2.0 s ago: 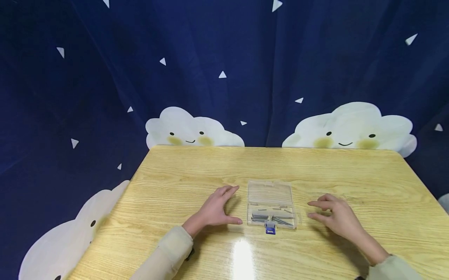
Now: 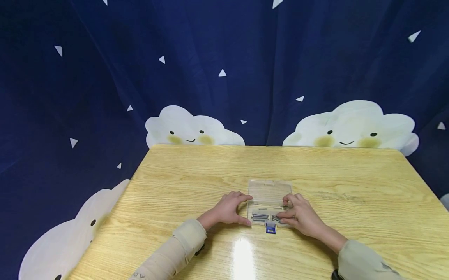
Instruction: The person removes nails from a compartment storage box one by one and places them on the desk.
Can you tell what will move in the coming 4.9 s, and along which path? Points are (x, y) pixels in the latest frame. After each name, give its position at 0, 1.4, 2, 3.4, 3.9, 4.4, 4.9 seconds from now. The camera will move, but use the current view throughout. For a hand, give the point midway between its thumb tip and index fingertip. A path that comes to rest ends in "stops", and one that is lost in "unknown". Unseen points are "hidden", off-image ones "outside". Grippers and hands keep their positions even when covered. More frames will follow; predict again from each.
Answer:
long metal nail: hidden hidden (283, 219) (301, 204) (309, 201) (315, 197) (318, 197)
right hand: (280, 218) (278, 221) (278, 221) (296, 204) (305, 200) (311, 195) (313, 195)

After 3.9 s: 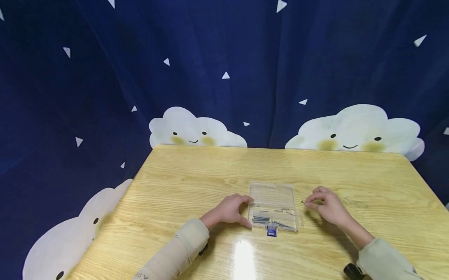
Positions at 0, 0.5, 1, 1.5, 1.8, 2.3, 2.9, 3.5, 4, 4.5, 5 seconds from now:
long metal nail: (311, 205) (317, 200) stops
right hand: (306, 204) (313, 198) (315, 199) (314, 199) (314, 199) (317, 196) (312, 200) (303, 208) (296, 213) (290, 218) (285, 222)

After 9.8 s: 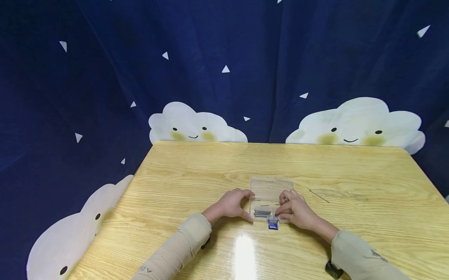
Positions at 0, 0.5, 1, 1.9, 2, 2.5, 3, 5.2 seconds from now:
long metal nail: hidden hidden hidden (283, 214) (283, 214) (283, 215) (283, 213) (321, 194)
right hand: (277, 216) (277, 216) (278, 215) (281, 214) (281, 214) (281, 214) (281, 212) (319, 191)

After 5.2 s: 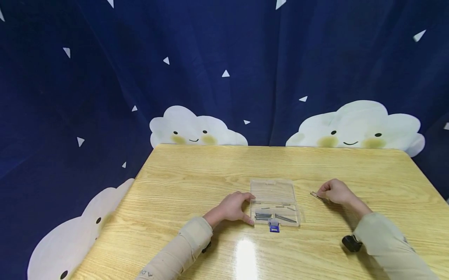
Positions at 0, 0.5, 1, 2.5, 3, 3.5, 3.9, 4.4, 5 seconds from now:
right hand: (319, 194) (320, 194) (309, 199) (283, 218) (281, 219) (281, 219) (282, 220) (282, 218) (284, 214)

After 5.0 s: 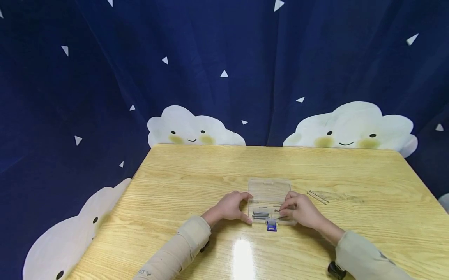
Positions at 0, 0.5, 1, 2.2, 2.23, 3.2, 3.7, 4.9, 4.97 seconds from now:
long metal nail: (284, 211) (291, 205) (302, 202) (318, 193) stops
right hand: (281, 212) (287, 208) (298, 203) (314, 192) (315, 192) (318, 192) (318, 192) (309, 195) (308, 196)

